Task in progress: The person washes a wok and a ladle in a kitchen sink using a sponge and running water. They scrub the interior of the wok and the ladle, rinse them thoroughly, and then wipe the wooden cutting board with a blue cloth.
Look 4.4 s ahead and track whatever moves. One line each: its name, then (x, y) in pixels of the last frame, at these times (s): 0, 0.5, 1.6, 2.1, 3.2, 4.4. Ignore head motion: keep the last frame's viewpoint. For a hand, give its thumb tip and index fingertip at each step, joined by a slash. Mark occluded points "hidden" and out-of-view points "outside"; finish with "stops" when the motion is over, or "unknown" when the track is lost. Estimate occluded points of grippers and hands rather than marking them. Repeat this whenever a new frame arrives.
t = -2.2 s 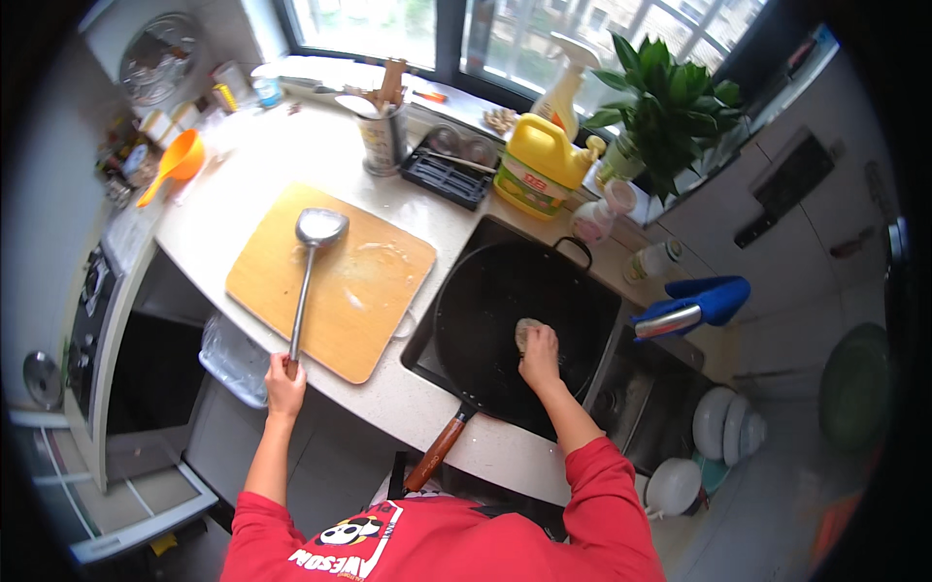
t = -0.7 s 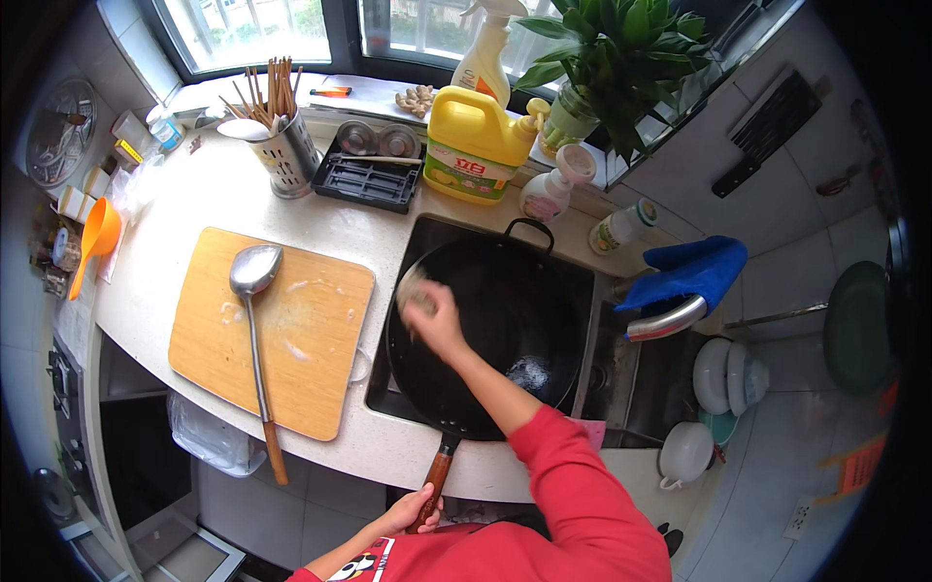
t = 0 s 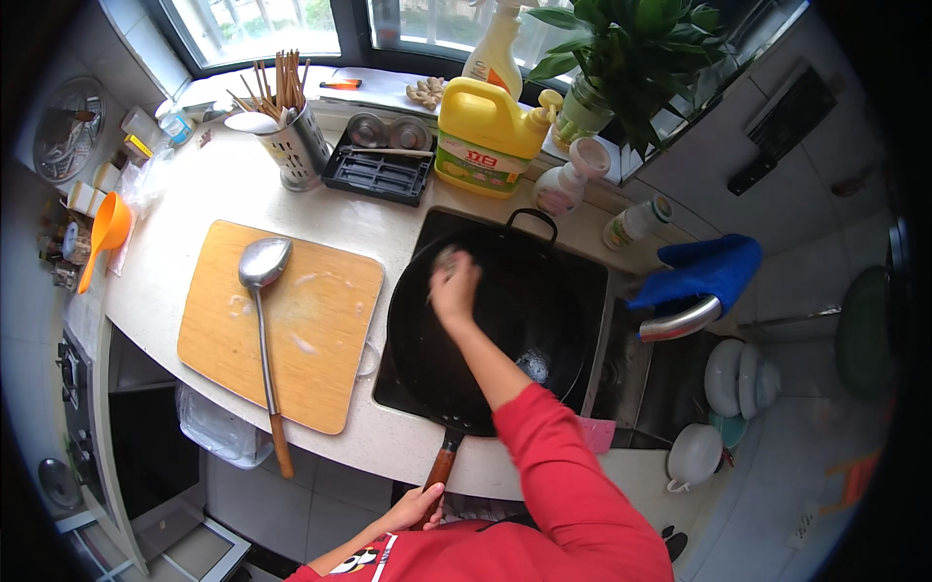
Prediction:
beige loofah sponge: (444, 263) (433, 274) (503, 412) hidden (516, 261) (438, 363)
left hand: (441, 485)/(442, 505) (441, 486)/(442, 506) (453, 503)/(442, 498) stops
right hand: (442, 271)/(456, 253) (425, 279)/(434, 267) (505, 416)/(509, 413) (559, 350)/(560, 331) (512, 273)/(525, 260) (452, 379)/(443, 367)

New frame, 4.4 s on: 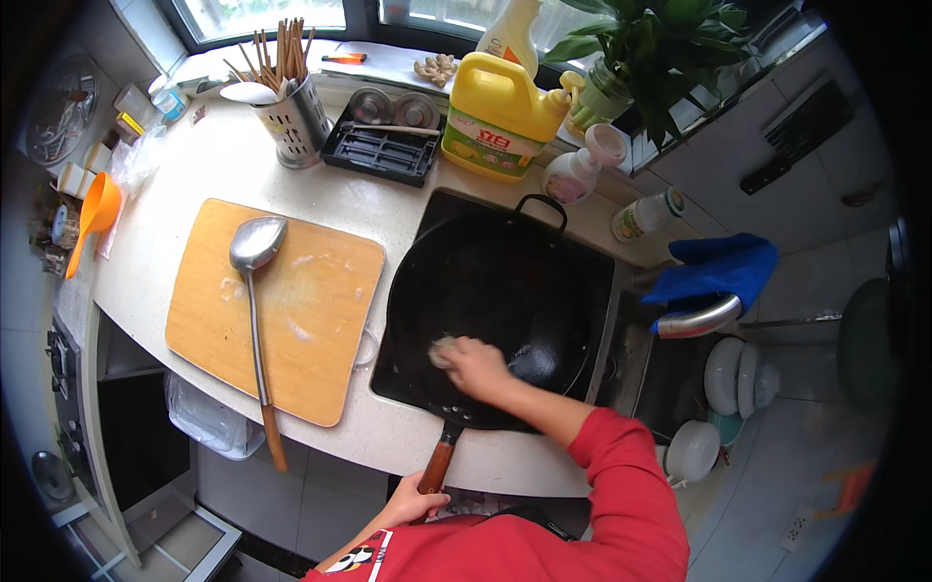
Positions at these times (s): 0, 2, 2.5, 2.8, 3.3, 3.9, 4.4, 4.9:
beige loofah sponge: (441, 351) (512, 354) (479, 393) (481, 307) (429, 298) (521, 387) (485, 375) (500, 324)
left hand: (449, 499)/(440, 489) (447, 496)/(438, 486) (447, 500)/(439, 489) (444, 500)/(436, 490) (443, 497)/(435, 488) (443, 499)/(434, 488) (426, 475)/(413, 469) (269, 406)/(260, 394)
right hand: (455, 369)/(446, 355) (515, 363)/(513, 358) (496, 389)/(494, 376) (490, 331)/(486, 316) (440, 318)/(439, 295) (540, 396)/(530, 382) (491, 384)/(490, 360) (495, 344)/(507, 308)

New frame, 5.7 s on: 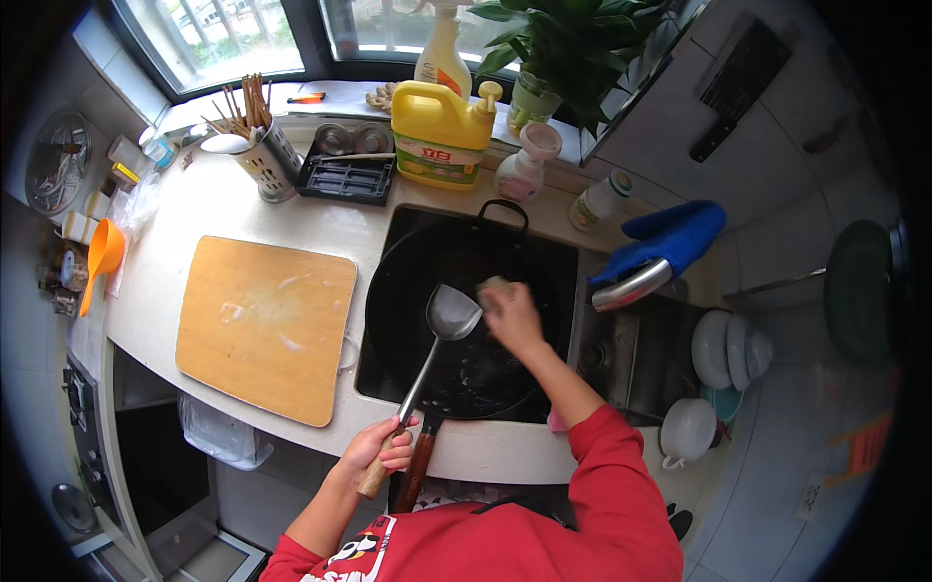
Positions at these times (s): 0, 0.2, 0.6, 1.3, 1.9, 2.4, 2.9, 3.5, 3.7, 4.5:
metal ladle with wooden handle: (422, 374) (424, 373) (418, 373) (424, 374) (427, 376) (444, 382) (448, 375) (429, 382) (420, 391) (410, 375)
beige loofah sponge: (492, 291) (446, 314) (435, 316) (448, 327) (476, 295) (457, 327) (492, 307) (448, 299) (434, 306) (465, 275)
left hand: (395, 418)/(416, 422) (394, 417)/(416, 420) (389, 422)/(412, 423) (396, 424)/(418, 423) (400, 421)/(420, 420) (423, 428)/(419, 406) (421, 426)/(417, 430) (402, 452)/(397, 435) (395, 459)/(391, 441) (393, 467)/(396, 449)
right hand: (493, 316)/(490, 296) (446, 339)/(445, 329) (442, 330)/(440, 326) (462, 334)/(463, 332) (473, 313)/(470, 308) (455, 343)/(453, 340) (487, 305)/(486, 301) (456, 316)/(451, 312) (450, 319)/(445, 320) (457, 296)/(453, 288)

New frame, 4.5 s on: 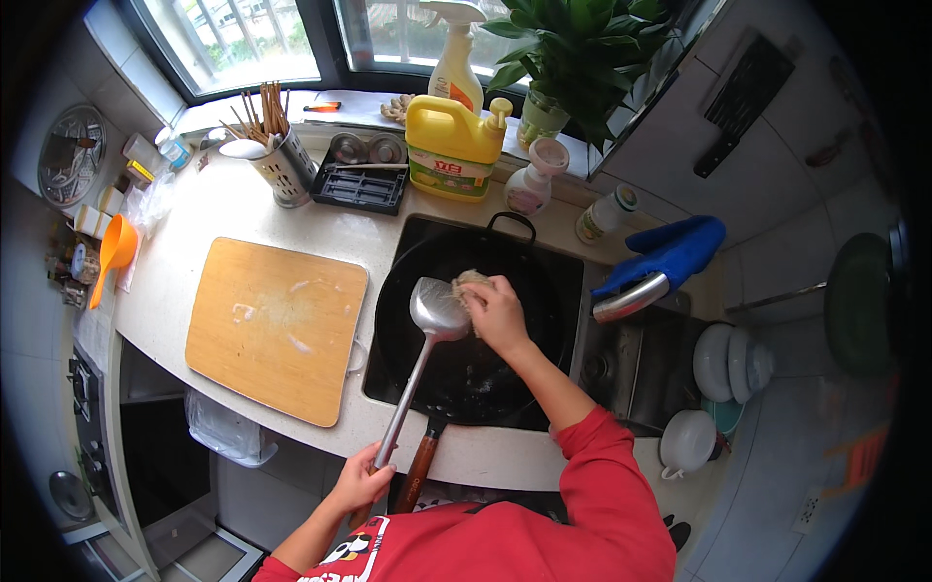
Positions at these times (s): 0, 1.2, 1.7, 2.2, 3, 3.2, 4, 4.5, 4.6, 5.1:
metal ladle with wooden handle: (414, 381) (423, 394) (390, 372) (408, 379) (405, 375) (412, 380) (383, 379) (240, 352) stops
beige loofah sponge: (469, 285) (457, 291) (484, 314) (437, 268) (440, 310) (457, 292) (479, 335) (325, 269) (302, 314) (281, 354)
left hand: (395, 470)/(398, 453) (378, 465)/(378, 444) (374, 464)/(371, 452) (374, 466)/(371, 452) (387, 467)/(385, 451) (379, 465)/(377, 447) (373, 465)/(373, 452) (280, 415)/(276, 407) stops
right hand: (461, 305)/(457, 297) (456, 315)/(450, 311) (478, 306)/(477, 295) (434, 298)/(427, 287) (448, 332)/(440, 320) (454, 318)/(445, 303) (474, 328)/(474, 310) (332, 290)/(323, 271) (315, 325)/(306, 313) (297, 357)/(292, 353)

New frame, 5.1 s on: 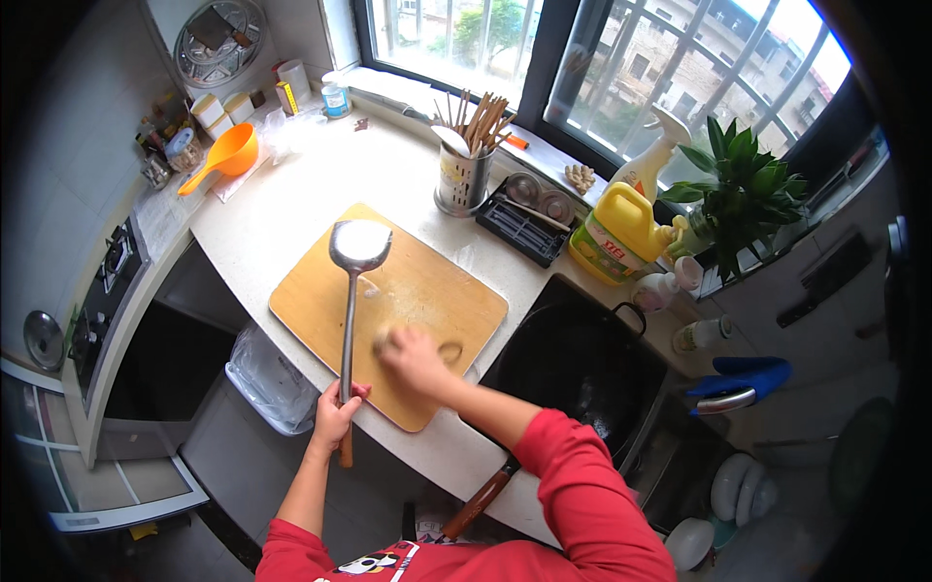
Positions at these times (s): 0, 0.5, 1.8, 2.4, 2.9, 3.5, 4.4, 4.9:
metal ladle with wooden handle: (349, 319) (319, 314) (374, 318) stops
beige loofah sponge: (386, 342) (359, 293) (589, 374) (496, 405) (509, 434) (529, 319) (608, 333) (620, 382)
left hand: (358, 399)/(359, 390) (334, 395)/(333, 384) (476, 504)/(465, 513) (475, 505)/(464, 511) (477, 506)/(466, 510) (478, 508)/(466, 511) (466, 524)/(465, 513) (467, 526)/(464, 514)
right hand: (402, 351)/(398, 345) (376, 324)/(371, 316) (581, 388)/(598, 369) (503, 403)/(508, 386) (505, 428)/(500, 416) (537, 324)/(544, 320) (605, 357)/(605, 351) (616, 404)/(618, 399)

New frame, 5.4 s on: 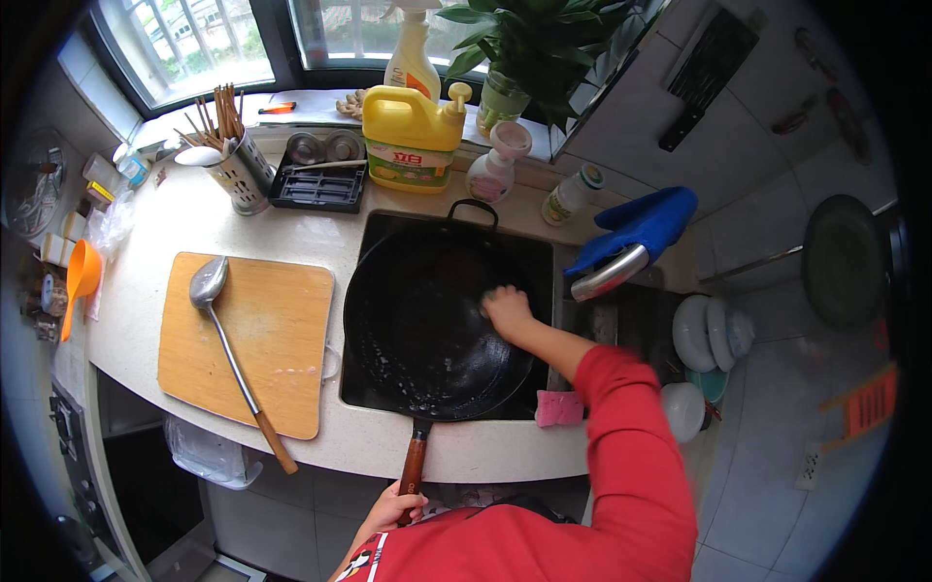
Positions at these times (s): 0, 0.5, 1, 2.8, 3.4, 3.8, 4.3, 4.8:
beige loofah sponge: (488, 304) (447, 282) (487, 363) (491, 324) (489, 320) (490, 312) (495, 334) (483, 320)
left hand: (427, 502)/(418, 490) (426, 501)/(422, 492) (409, 472)/(390, 453) (504, 328)/(490, 299) (479, 287)/(493, 292) (477, 288)/(487, 292) (489, 280)/(488, 291) (477, 288)/(483, 281)
right hand: (490, 317)/(490, 308) (450, 300)/(447, 287) (486, 363)/(488, 342) (493, 298)/(478, 311) (490, 314)/(500, 304) (492, 317)/(505, 300) (499, 306)/(496, 307) (487, 303)/(489, 293)

